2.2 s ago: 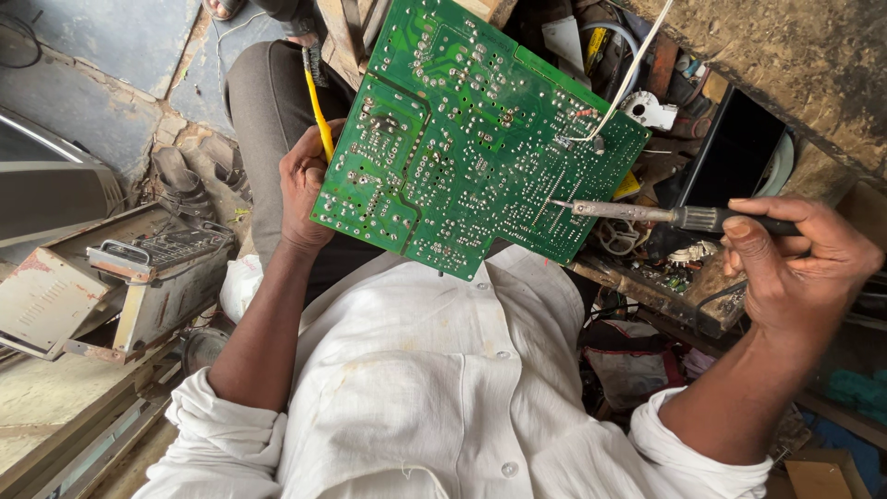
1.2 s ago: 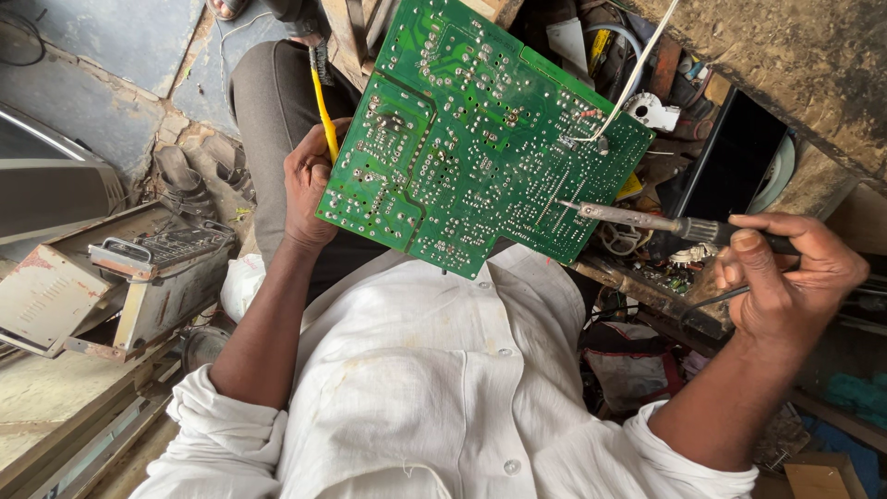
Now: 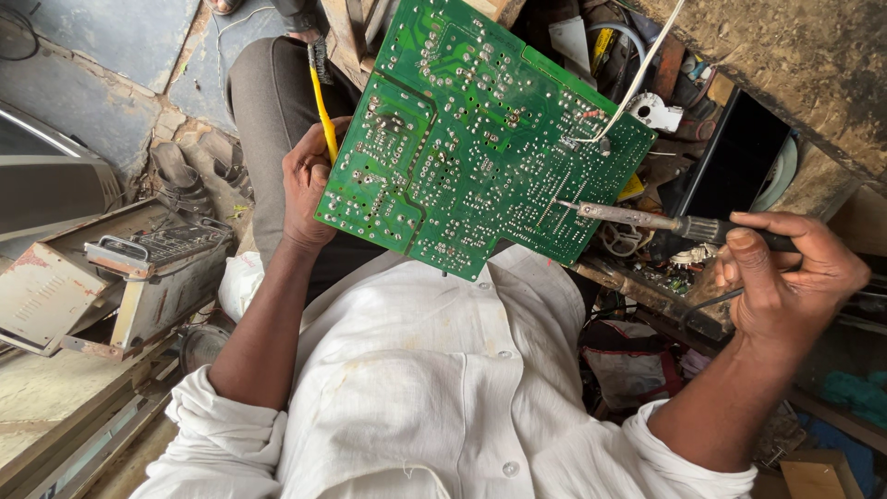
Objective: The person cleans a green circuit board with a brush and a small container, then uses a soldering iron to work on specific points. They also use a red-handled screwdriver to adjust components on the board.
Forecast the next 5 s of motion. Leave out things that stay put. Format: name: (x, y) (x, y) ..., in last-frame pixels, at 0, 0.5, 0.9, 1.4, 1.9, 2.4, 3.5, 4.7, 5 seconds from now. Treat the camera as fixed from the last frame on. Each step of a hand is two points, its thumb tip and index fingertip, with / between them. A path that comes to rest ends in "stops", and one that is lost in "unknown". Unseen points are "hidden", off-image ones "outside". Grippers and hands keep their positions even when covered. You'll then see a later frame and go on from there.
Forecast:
green circuit board: (477, 140) (471, 127) (468, 125) (471, 124) (471, 123) (470, 118) (465, 116) (460, 117) (462, 109)
soldering iron: (683, 226) (677, 203) (675, 206) (682, 206) (678, 200) (675, 193) (671, 189) (705, 192) (694, 199)
yellow toothbrush: (323, 108) (319, 93) (317, 91) (318, 90) (318, 88) (317, 82) (313, 79) (262, 95) (220, 85)
left hand: (323, 176)/(359, 120) (321, 149)/(357, 103) (321, 139)/(352, 103) (320, 147)/(354, 101) (324, 136)/(355, 102) (331, 117)/(354, 96) (321, 117)/(350, 96) (248, 98)/(290, 82) (257, 123)/(256, 97)
right hand: (734, 223)/(741, 220) (729, 201)/(731, 202) (735, 207)/(733, 211) (737, 208)/(732, 215) (726, 202)/(730, 203) (723, 196)/(724, 198) (719, 195)/(721, 198) (760, 212)/(750, 223) (739, 221)/(733, 226)

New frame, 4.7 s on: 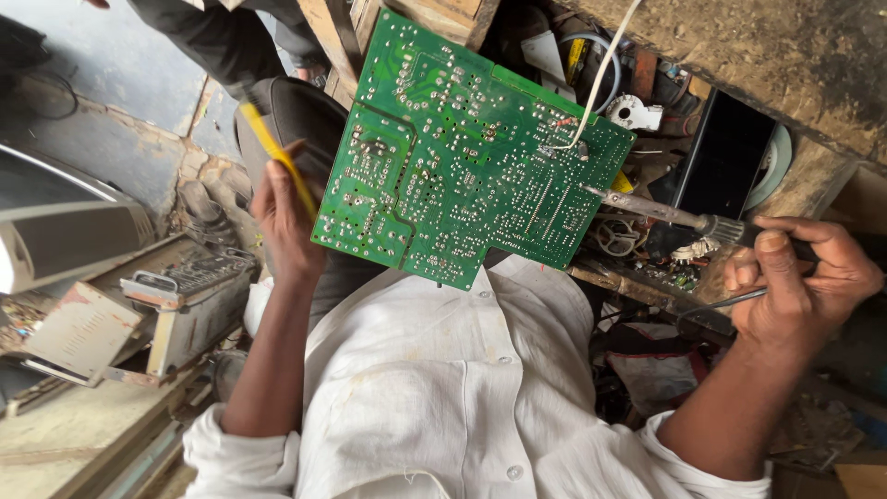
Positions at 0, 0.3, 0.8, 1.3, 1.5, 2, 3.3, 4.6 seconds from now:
green circuit board: (463, 155) (462, 156) (463, 158) (432, 164) (443, 160) (480, 152) (498, 160) (545, 144)
soldering iron: (704, 223) (687, 234) (806, 253) outside outside outside outside outside
yellow toothbrush: (279, 155) (240, 161) (437, 201) (316, 191) (304, 184) (332, 188) (791, 348) (598, 304)
left hand: (266, 161)/(303, 139) (275, 191)/(273, 166) (420, 231)/(414, 168) (332, 207)/(313, 167) (323, 203)/(301, 163) (348, 211)/(327, 149) (616, 415)/(649, 342) (477, 260)/(349, 117)
right hand: (768, 231)/(760, 242) (747, 241)/(742, 246) (865, 304)/(858, 299) outside outside outside (854, 320)/(844, 299) (688, 335)/(672, 316)

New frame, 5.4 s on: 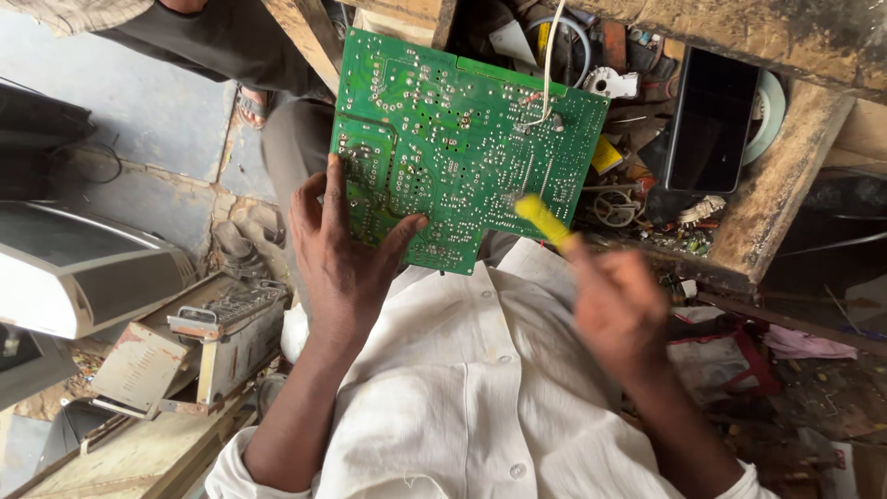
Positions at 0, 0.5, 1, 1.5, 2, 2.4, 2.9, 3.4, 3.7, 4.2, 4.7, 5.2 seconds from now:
green circuit board: (463, 150) (467, 150) (471, 151) (463, 149) (459, 153) (458, 167) (441, 177) (447, 179) (449, 177) (444, 181) (469, 178) (470, 174)
yellow toothbrush: (559, 236) (532, 233) (627, 168) (639, 172) (641, 182) (629, 197) (600, 206) (596, 210) (596, 213) (639, 189) (638, 178) (670, 190)
left hand: (423, 225)/(330, 152) (425, 223)/(337, 162) (420, 226)/(318, 180) (389, 219)/(323, 180) (308, 210)/(334, 202) (308, 212)/(332, 214) (296, 218)/(323, 231) (293, 213)/(329, 211) (291, 221)/(324, 214) (357, 199)/(292, 167) (404, 200)/(334, 147) (362, 219)/(353, 194)
right hand: (597, 261)/(582, 230) (574, 256)/(562, 227) (634, 194)/(637, 174) (649, 191)/(654, 180) (647, 202)/(655, 195) (638, 214)/(652, 199) (618, 224)/(630, 206) (616, 230)/(624, 210) (617, 231)/(623, 211) (644, 215)/(661, 196) (639, 212)/(651, 195) (665, 217)/(676, 204)

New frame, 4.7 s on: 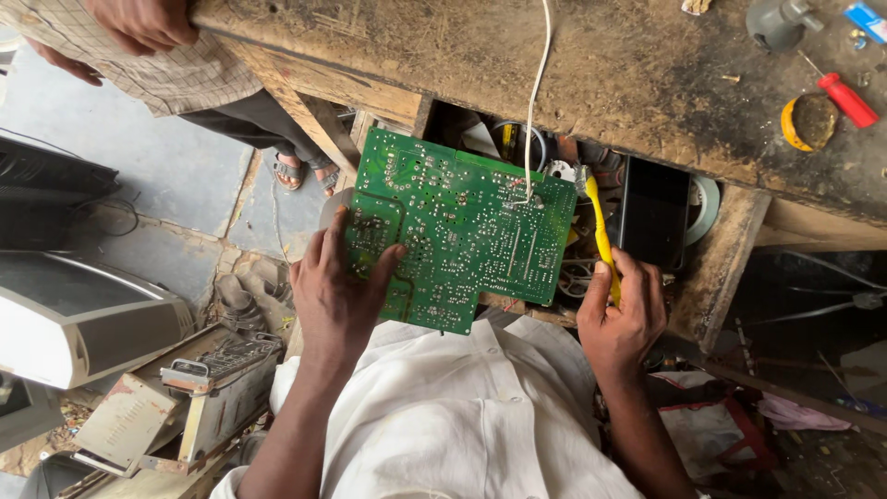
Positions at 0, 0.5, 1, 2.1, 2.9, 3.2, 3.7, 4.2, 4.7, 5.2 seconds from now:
yellow toothbrush: (601, 236) (607, 252) (538, 282) (484, 299) (489, 303) (528, 286) (512, 308) (514, 311) (698, 273) (592, 227)
left hand: (401, 250)/(344, 205) (364, 266)/(358, 245) (370, 281)/(370, 261) (371, 279)/(381, 269) (375, 283)/(364, 259) (391, 287)/(340, 243) (437, 316)/(402, 261) (436, 317)/(401, 263) (428, 323)/(399, 270) (426, 321)/(400, 267)
right hand: (604, 264)/(613, 250) (626, 269)/(634, 258) (567, 312)/(565, 288) (539, 325)/(539, 328) (543, 333)/(539, 322) (576, 314)/(573, 303) (568, 334)/(565, 328) (575, 334)/(575, 335) (700, 316)/(712, 296) (858, 196)/outside

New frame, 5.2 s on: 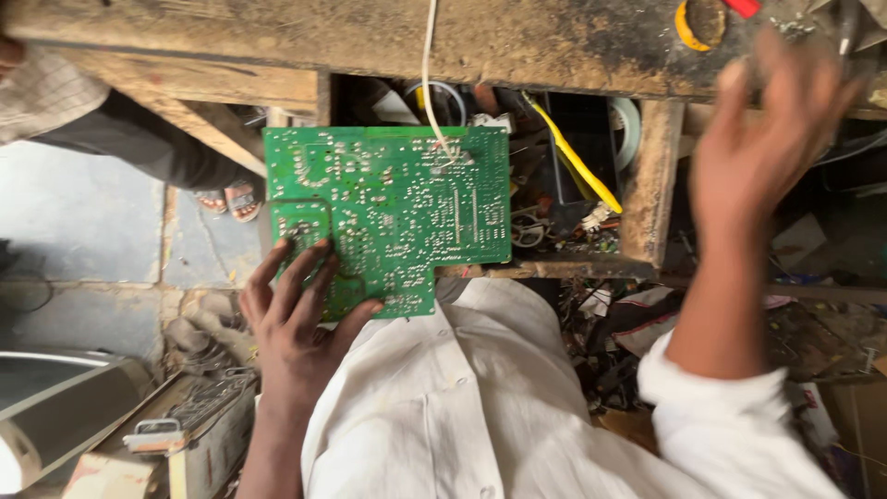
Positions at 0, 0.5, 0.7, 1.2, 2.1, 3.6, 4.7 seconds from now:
green circuit board: (385, 213) (394, 207) (393, 207) (386, 210) (393, 208) (401, 205) (408, 202)
red-handled screwdriver: (740, 6) (614, 129) (566, 177) (449, 291) (512, 229) (493, 248) (489, 253)
left hand: (377, 306)/(336, 261) (379, 298)/(333, 252) (372, 294)/(333, 262) (403, 312)/(395, 275) (395, 305)/(389, 288) (395, 299)/(408, 271) (399, 287)/(414, 271)

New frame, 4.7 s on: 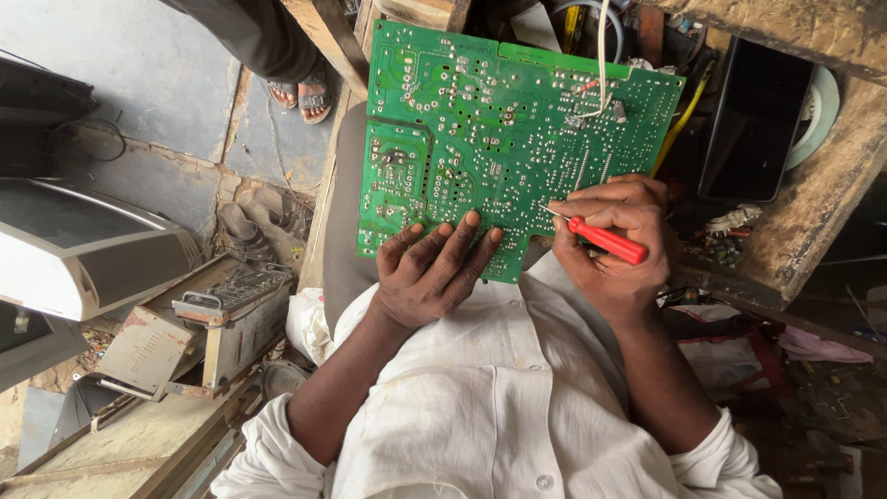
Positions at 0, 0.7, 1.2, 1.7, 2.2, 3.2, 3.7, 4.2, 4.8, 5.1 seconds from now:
right hand: (556, 213)/(594, 215) (549, 219)/(590, 225) (551, 218)/(591, 223) (547, 220)/(588, 229) (546, 225)/(587, 234) (557, 223)/(595, 226) (554, 225)/(592, 224) (563, 219)/(602, 225) (560, 223)/(597, 227) (567, 219)/(607, 222)

